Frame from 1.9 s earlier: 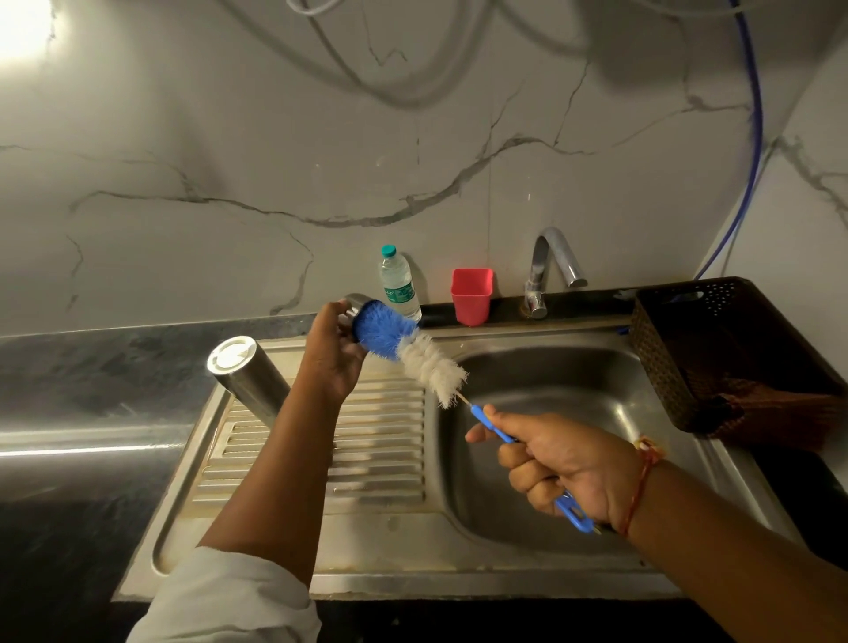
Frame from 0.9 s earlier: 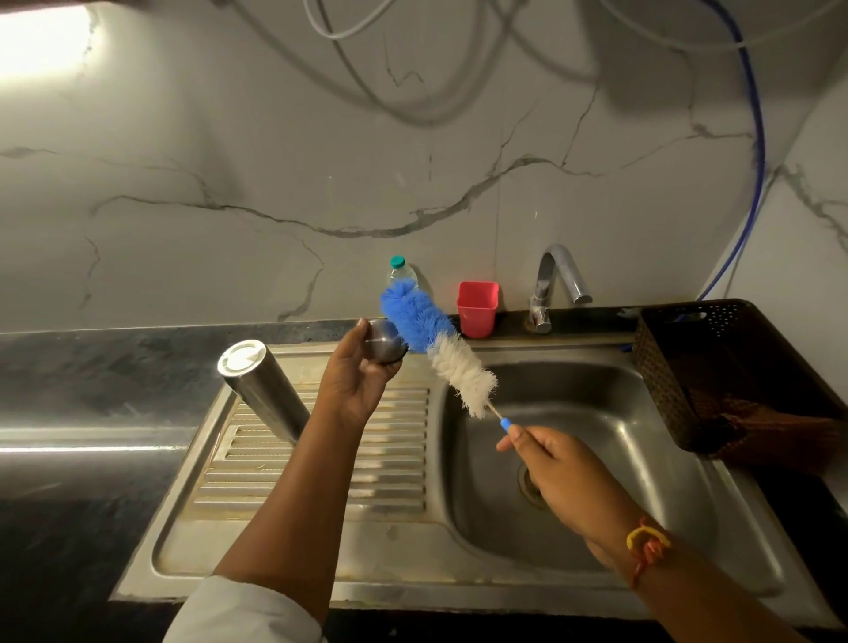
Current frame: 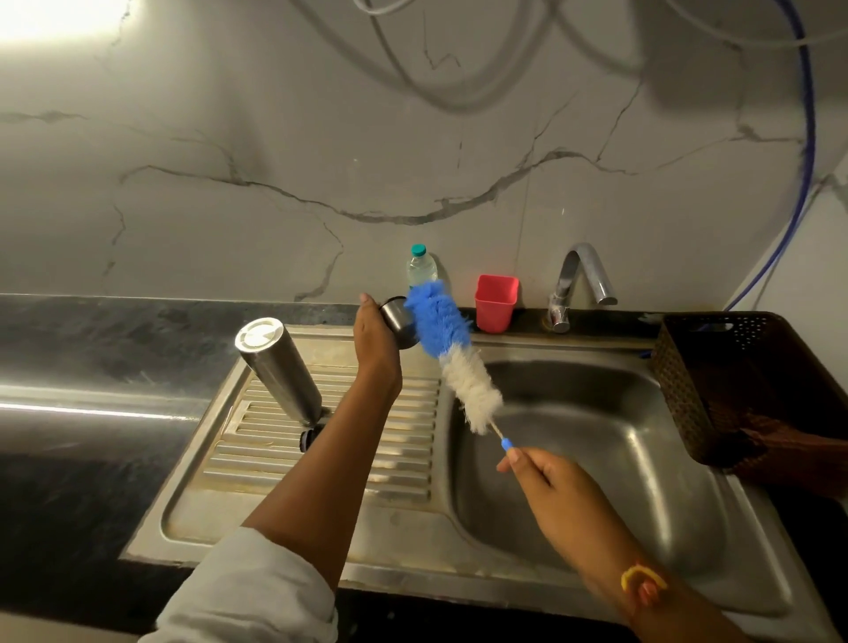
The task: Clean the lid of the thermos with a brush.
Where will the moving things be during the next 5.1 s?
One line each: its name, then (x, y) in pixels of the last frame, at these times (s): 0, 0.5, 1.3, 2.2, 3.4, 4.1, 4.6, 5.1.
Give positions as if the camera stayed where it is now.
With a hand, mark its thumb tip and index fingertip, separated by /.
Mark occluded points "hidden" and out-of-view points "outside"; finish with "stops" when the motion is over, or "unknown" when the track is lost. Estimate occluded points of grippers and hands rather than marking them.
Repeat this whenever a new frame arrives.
blue and white bottle brush: (462, 369) (478, 352) (485, 365) (487, 349) (487, 334) (477, 340) (459, 375) (455, 362)
steel thermos cup lid: (399, 322) (423, 329) (424, 324) (437, 337) (435, 318) (431, 348) (398, 358) (410, 352)
left hand: (367, 302)/(390, 307) (406, 319)/(419, 325) (419, 326)/(431, 318) (421, 319)/(438, 324) (422, 326)/(437, 314) (417, 340)/(433, 333) (401, 343)/(413, 337) (400, 346)/(411, 338)
right hand: (513, 450)/(499, 471) (532, 432)/(526, 458) (540, 440)/(543, 471) (543, 423)/(543, 447) (537, 422)/(531, 440) (532, 424)/(516, 453) (525, 451)/(515, 482) (515, 430)/(508, 459)

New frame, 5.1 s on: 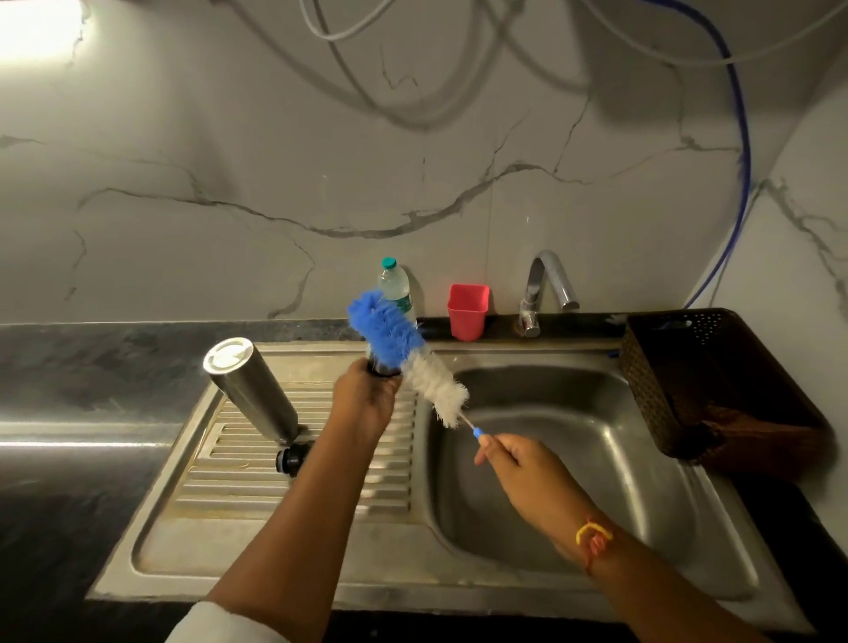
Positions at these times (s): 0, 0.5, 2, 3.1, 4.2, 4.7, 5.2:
blue and white bottle brush: (425, 373) (429, 369) (417, 351) (404, 354) (396, 417) (391, 421) (398, 423)
steel thermos cup lid: (383, 365) (354, 354) (394, 369) (376, 369) (347, 476) stops
left hand: (372, 359)/(383, 350) (349, 360)/(351, 352) (378, 367)/(388, 356) (366, 364)/(380, 356) (354, 506)/(354, 494) (296, 466)/(291, 436) (310, 470)/(299, 434)
right hand: (486, 436)/(481, 466) (489, 430)/(482, 454) (469, 413)/(466, 440) (458, 410)/(454, 435) (448, 467)/(445, 496) (443, 466)/(440, 494) (449, 468)/(445, 497)

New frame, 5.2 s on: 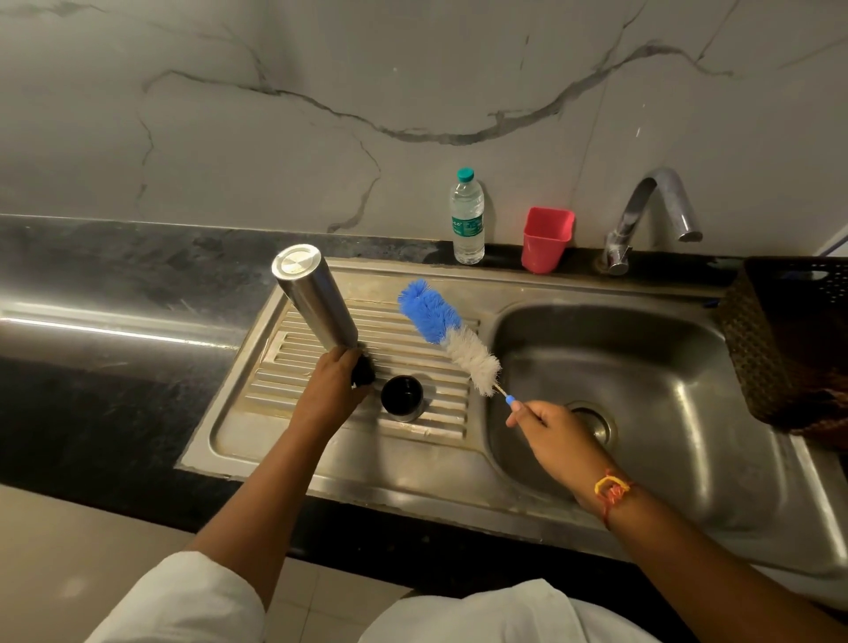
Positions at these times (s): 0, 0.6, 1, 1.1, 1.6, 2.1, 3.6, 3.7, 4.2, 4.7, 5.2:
blue and white bottle brush: (465, 349) (477, 297) (500, 292) (506, 276) (510, 290) (504, 277) (490, 292) (495, 293) (499, 299) (502, 265) (475, 281)
black thermos stopper: (362, 371) (423, 293) (445, 269) (462, 270) (446, 259) (451, 260) (430, 250) (467, 259) (432, 260) (456, 256) (419, 252)
left hand: (369, 384)/(360, 349) (408, 279)/(425, 282) (431, 250)/(446, 254) (443, 250)/(454, 254) (437, 249)/(438, 245) (449, 265)/(452, 251) (434, 266)/(432, 256) (456, 270)/(450, 255) (425, 269)/(416, 261) (441, 262)/(444, 251) (423, 256)/(426, 254)
right hand: (517, 401)/(509, 428) (536, 369)/(520, 385) (561, 365)/(543, 385) (563, 351)/(546, 371) (568, 369)/(551, 386) (557, 349)/(547, 368) (538, 351)/(526, 370) (536, 346)/(525, 367) (552, 367)/(533, 387) (548, 336)/(534, 356) (528, 341)/(516, 365)

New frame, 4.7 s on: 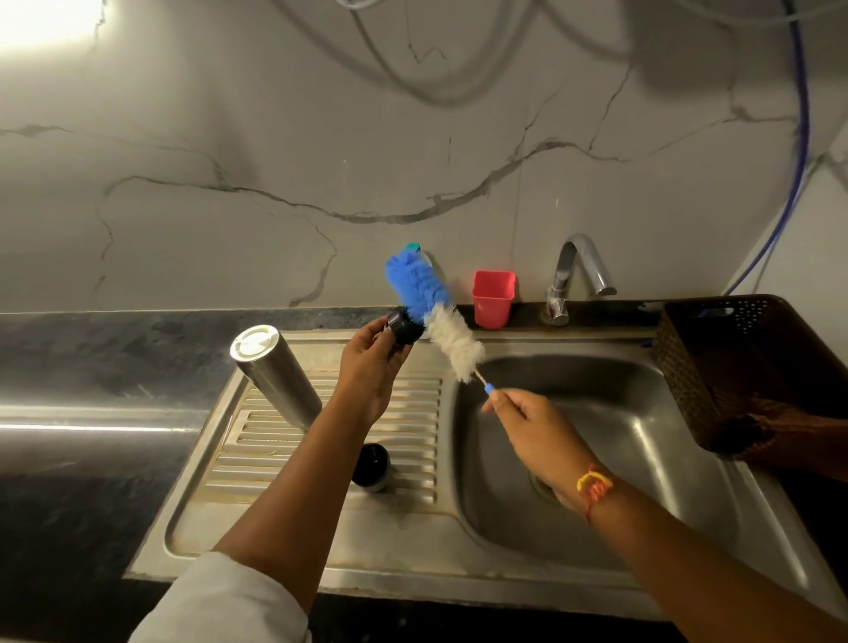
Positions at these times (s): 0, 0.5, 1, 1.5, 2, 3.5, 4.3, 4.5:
blue and white bottle brush: (448, 330) (426, 346) (441, 349) (439, 350) (441, 352) (428, 334) (442, 318) (429, 323)
black thermos stopper: (403, 327) (369, 326) (367, 329) (362, 331) (358, 325) (385, 322) (403, 336) (377, 334)
left hand: (393, 331)/(397, 320) (377, 326)/(381, 324) (362, 329)/(350, 320) (356, 329)/(354, 318) (354, 313)/(357, 315) (369, 326)/(382, 322) (392, 345)/(398, 335) (383, 340)/(381, 330)
right hand: (497, 392)/(487, 413) (480, 399)/(472, 422) (493, 407)/(482, 428) (500, 410)/(491, 428) (508, 400)/(526, 427) (477, 394)/(470, 416) (492, 370)/(477, 394) (480, 386)/(472, 411)

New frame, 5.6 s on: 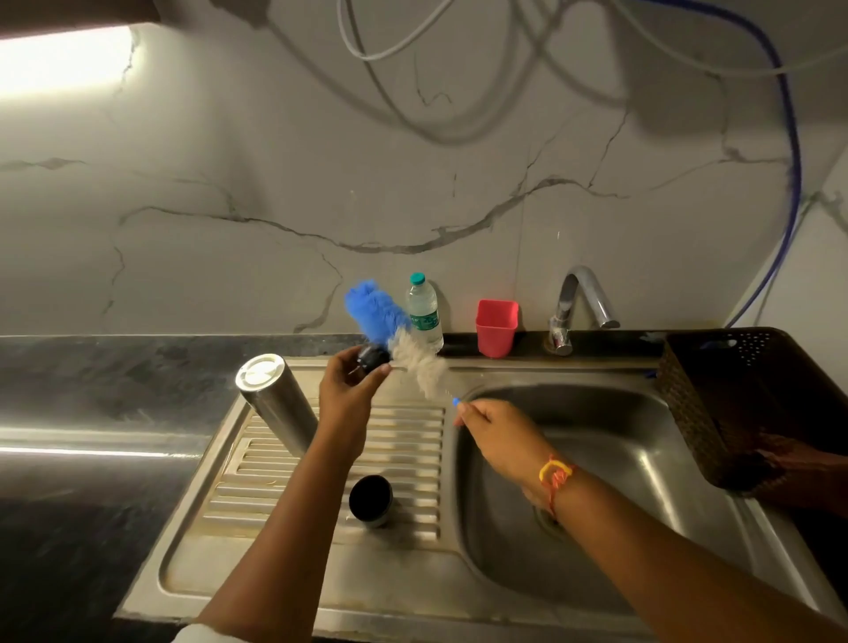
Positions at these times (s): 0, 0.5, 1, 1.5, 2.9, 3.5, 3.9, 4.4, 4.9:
blue and white bottle brush: (413, 353) (428, 366) (414, 368) (431, 360) (422, 353) (429, 354) (424, 368) (434, 350) (412, 361)
black thermos stopper: (371, 361) (341, 358) (367, 356) (356, 361) (382, 365) (388, 359) (371, 359) (361, 354) (368, 368)
left hand: (389, 374)/(368, 353) (354, 364)/(337, 359) (366, 354)/(365, 358) (346, 358)/(359, 355) (365, 351)/(384, 350) (396, 361)/(386, 354) (400, 371)/(369, 348) (385, 365)/(354, 344) (369, 372)/(364, 361)
right hand: (462, 403)/(455, 429) (481, 416)/(470, 442) (463, 426)/(458, 456) (481, 423)/(472, 446) (475, 416)/(467, 438) (474, 414)/(467, 440) (484, 425)/(485, 446) (485, 408)/(482, 418) (460, 414)/(459, 439)

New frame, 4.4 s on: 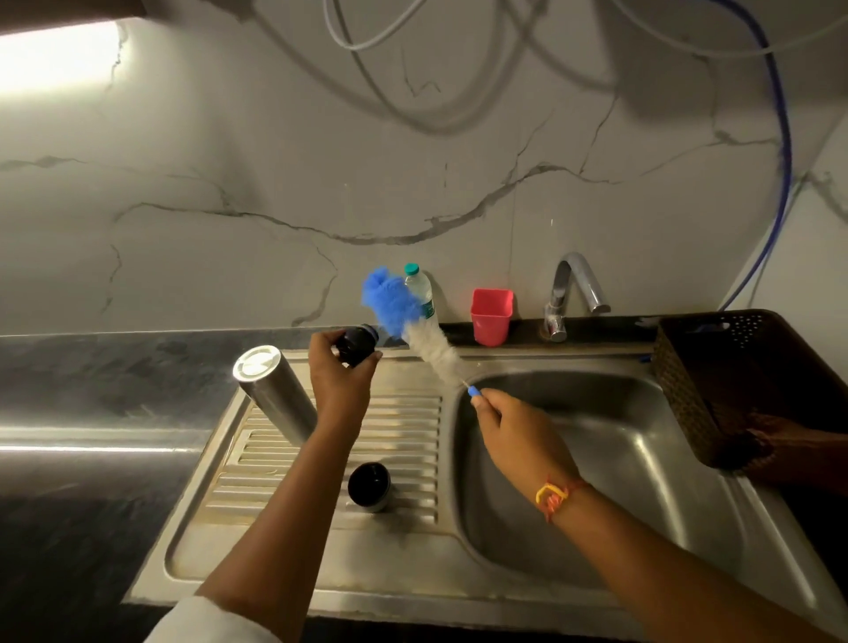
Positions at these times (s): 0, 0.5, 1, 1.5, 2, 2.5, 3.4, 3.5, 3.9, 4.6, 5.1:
blue and white bottle brush: (427, 338) (405, 350) (401, 332) (409, 325) (398, 350) (398, 346) (431, 350) (432, 346) (403, 344) (391, 335) (396, 355)
black thermos stopper: (355, 345) (363, 358) (372, 349) (388, 360) (365, 360) (361, 357) (358, 347) (348, 358) (376, 356) (390, 365) (362, 361)
left hand: (380, 355)/(348, 335) (364, 362)/(360, 352) (362, 348)/(378, 346) (381, 361)/(387, 354) (367, 362)/(365, 348) (373, 371)/(354, 345) (370, 361)/(345, 339) (360, 362)/(340, 350) (362, 351)/(378, 351) (373, 361)/(392, 362) (350, 357)/(369, 356)
right hand: (477, 394)/(475, 404) (453, 400)/(453, 425) (447, 386)/(435, 403) (455, 374)/(453, 398) (449, 398)/(444, 421) (463, 385)/(458, 374) (489, 389)/(485, 385) (484, 398)/(477, 386) (452, 404)/(441, 396) (446, 385)/(438, 380) (451, 417)/(438, 422)

